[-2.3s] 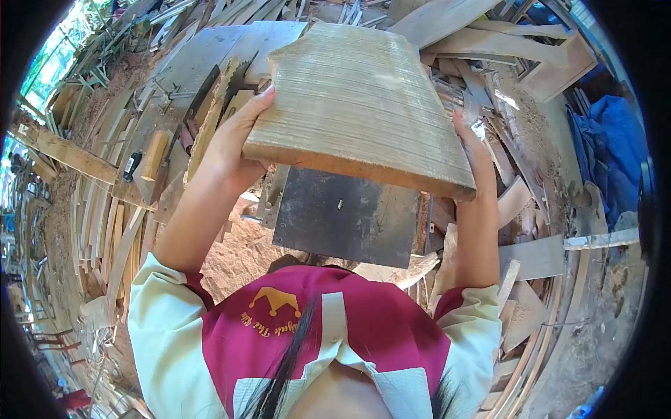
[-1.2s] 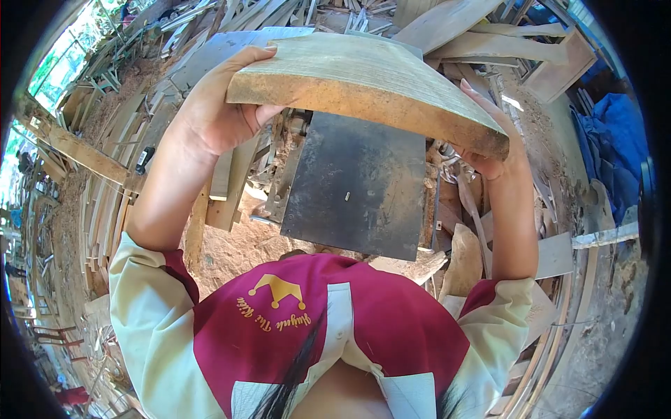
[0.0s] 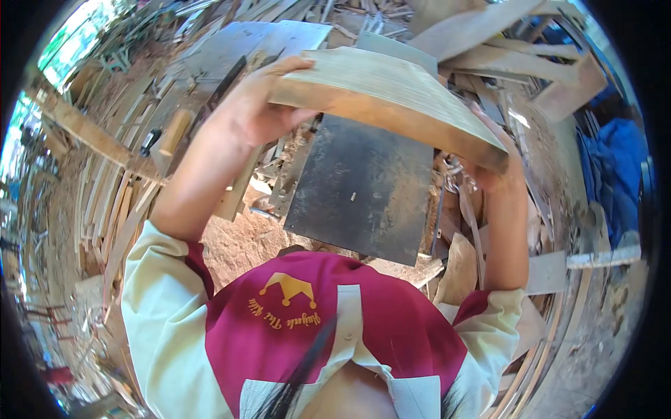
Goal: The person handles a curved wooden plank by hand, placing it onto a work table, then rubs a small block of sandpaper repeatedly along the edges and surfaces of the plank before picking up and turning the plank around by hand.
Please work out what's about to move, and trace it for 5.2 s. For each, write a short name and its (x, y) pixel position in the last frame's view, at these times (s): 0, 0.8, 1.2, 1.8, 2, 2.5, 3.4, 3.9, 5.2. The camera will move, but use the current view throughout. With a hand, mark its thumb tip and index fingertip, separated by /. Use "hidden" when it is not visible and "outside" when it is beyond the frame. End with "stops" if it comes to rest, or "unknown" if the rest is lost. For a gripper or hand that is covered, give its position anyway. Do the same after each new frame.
wide wooden plank with curved edge: (380, 92) (377, 102) (364, 136) (402, 148) (393, 143) (354, 141) (346, 163) (342, 170) (335, 167)
left hand: (302, 61)/(317, 67) (311, 92)/(325, 100) (303, 170)/(316, 168) (367, 178)/(361, 182) (359, 141)/(360, 157) (336, 154)/(333, 143) (310, 164)/(313, 165) (304, 175)/(293, 178) (304, 274)/(326, 283)
right hand: (479, 105)/(461, 108) (465, 143)/(455, 144) (411, 187)/(412, 170) (410, 179)/(425, 173) (389, 175)/(410, 169) (334, 186)/(348, 171) (371, 188)/(375, 197) (369, 195)/(375, 205) (349, 197)/(362, 196)

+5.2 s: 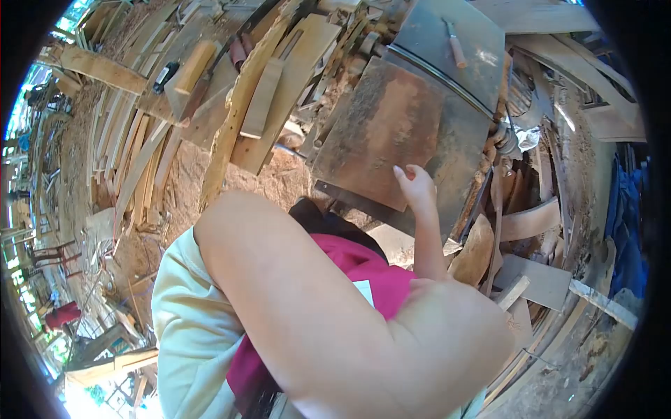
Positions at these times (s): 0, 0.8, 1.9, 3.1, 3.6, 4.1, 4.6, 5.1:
small rectangular sanding block: (262, 97) (262, 97) (348, 158) (362, 104) (379, 69) (353, 152) (352, 168) (398, 79)
left hand: (365, 336)/(385, 339) (244, 201)/(255, 188) (342, 211)/(324, 162) (351, 141)/(348, 94) (380, 95)/(373, 55) (347, 202)/(342, 152) (344, 220)/(342, 168) (405, 112)/(395, 70)
right hand: (397, 170)/(409, 169) (290, 118)/(312, 110) (340, 148)/(375, 133) (369, 69)/(378, 74) (389, 36)/(396, 43) (364, 118)/(372, 119) (364, 134)/(371, 136) (409, 49)/(413, 56)

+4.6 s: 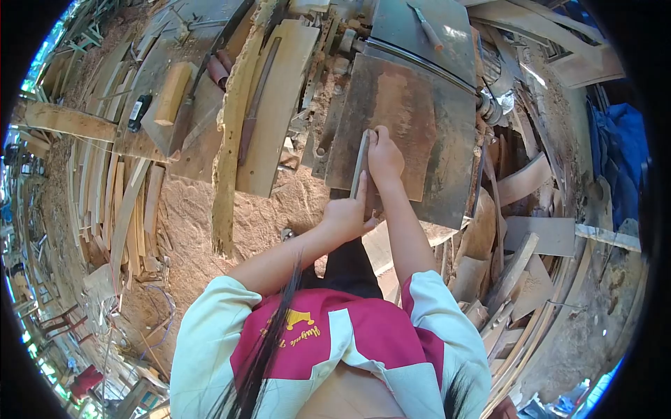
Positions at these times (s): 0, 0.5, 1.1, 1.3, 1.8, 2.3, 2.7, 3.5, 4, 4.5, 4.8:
small rectangular sanding block: (363, 170) (385, 72) (386, 78) (381, 118) (378, 188) (392, 134) (400, 66) (400, 152) (401, 181) (412, 111) (411, 74)
left hand: (371, 224)/(359, 172) (404, 103)/(385, 64) (407, 108)/(385, 71) (396, 161)/(379, 115) (392, 240)/(374, 196) (408, 186)/(394, 138) (424, 95)/(401, 58) (413, 202)/(401, 155) (410, 234)/(402, 187) (434, 152)/(414, 109) (435, 105)/(416, 68)
right hand: (372, 133)/(377, 134) (391, 41)/(395, 47) (392, 47)/(395, 50) (392, 82)/(395, 83) (390, 154)/(393, 153) (405, 103)/(406, 106) (409, 37)/(409, 42) (414, 122)/(414, 120) (418, 149)/(418, 149) (423, 80)/(423, 83) (422, 46)/(423, 50)

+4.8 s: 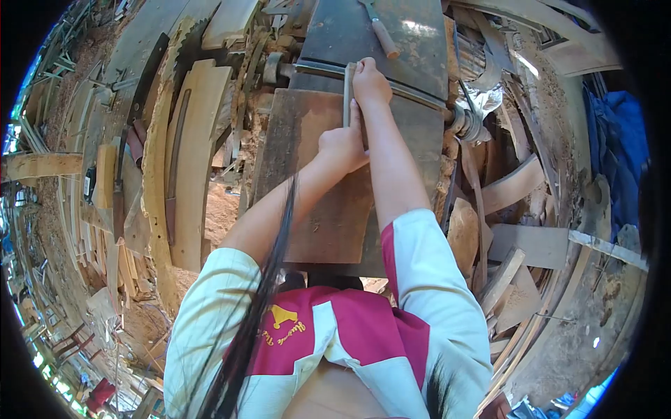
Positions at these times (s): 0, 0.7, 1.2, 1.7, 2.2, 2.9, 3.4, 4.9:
small rectangular sanding block: (351, 101) (334, 234) (342, 212) (349, 190) (362, 112) (349, 266) (353, 208) (319, 255)
left hand: (375, 148)/(348, 99) (351, 281)/(329, 239) (342, 295)/(333, 276) (360, 245)/(347, 235) (384, 158)/(362, 124) (358, 310)/(341, 272) (362, 264)/(348, 215) (331, 304)/(311, 260)
right hand: (360, 62)/(364, 66) (345, 191)/(350, 188) (354, 210)/(352, 206) (366, 151)/(367, 149) (374, 78)/(375, 78) (365, 229)/(367, 225) (368, 165)/(371, 166) (333, 211)/(336, 209)

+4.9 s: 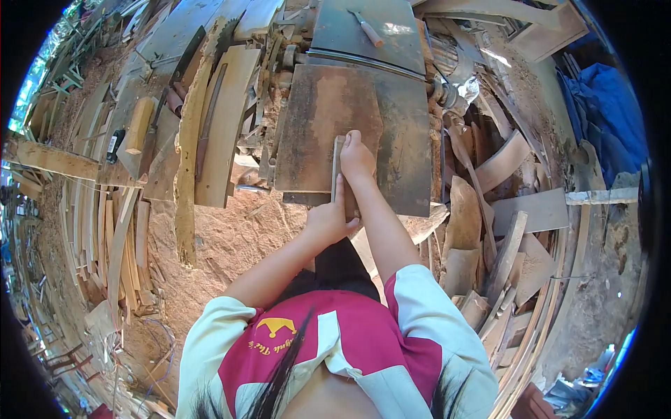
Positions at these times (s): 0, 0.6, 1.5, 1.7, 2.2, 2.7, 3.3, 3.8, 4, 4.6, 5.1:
small rectangular sanding block: (341, 175) (343, 73) (325, 154) (323, 175) (319, 131) (318, 64) (306, 116) (297, 183) (297, 181) (299, 93) (303, 66)
left hand: (355, 224)/(335, 175) (364, 102)/(339, 71) (343, 198)/(318, 154) (340, 223)/(314, 177) (341, 176)/(313, 135) (338, 89)/(313, 63) (327, 155)/(301, 116) (311, 234)/(289, 188) (312, 233)/(290, 184) (313, 129)/(294, 92) (316, 95)/(297, 64)
right hand: (349, 136)/(351, 139) (348, 48)/(351, 53) (331, 116)/(334, 120) (327, 137)/(330, 139) (327, 99)/(330, 103) (322, 43)/(325, 44) (311, 89)/(315, 91) (305, 144)/(309, 146) (304, 143)/(309, 144) (306, 66)/(311, 69) (307, 42)/(312, 46)

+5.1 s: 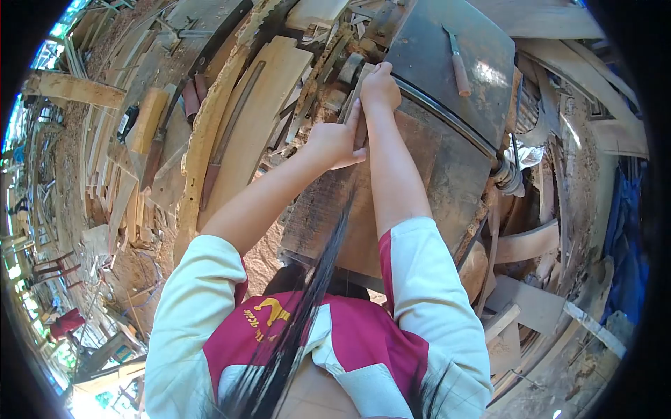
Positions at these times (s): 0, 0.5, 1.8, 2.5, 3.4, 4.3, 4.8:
small rectangular sanding block: (360, 103) (308, 216) (352, 110) (308, 193) (303, 224) (378, 100) (335, 222)
left hand: (360, 156)/(351, 101) (310, 271)/(298, 222) (351, 162)/(347, 107) (301, 249)/(296, 196) (297, 276)/(294, 227) (380, 153)/(374, 99) (337, 279)/(330, 230)
right hand: (377, 67)/(381, 73) (330, 176)/(337, 176) (376, 73)/(381, 77) (331, 152)/(338, 153) (329, 187)/(335, 186) (398, 71)/(400, 72) (358, 185)/(361, 180)

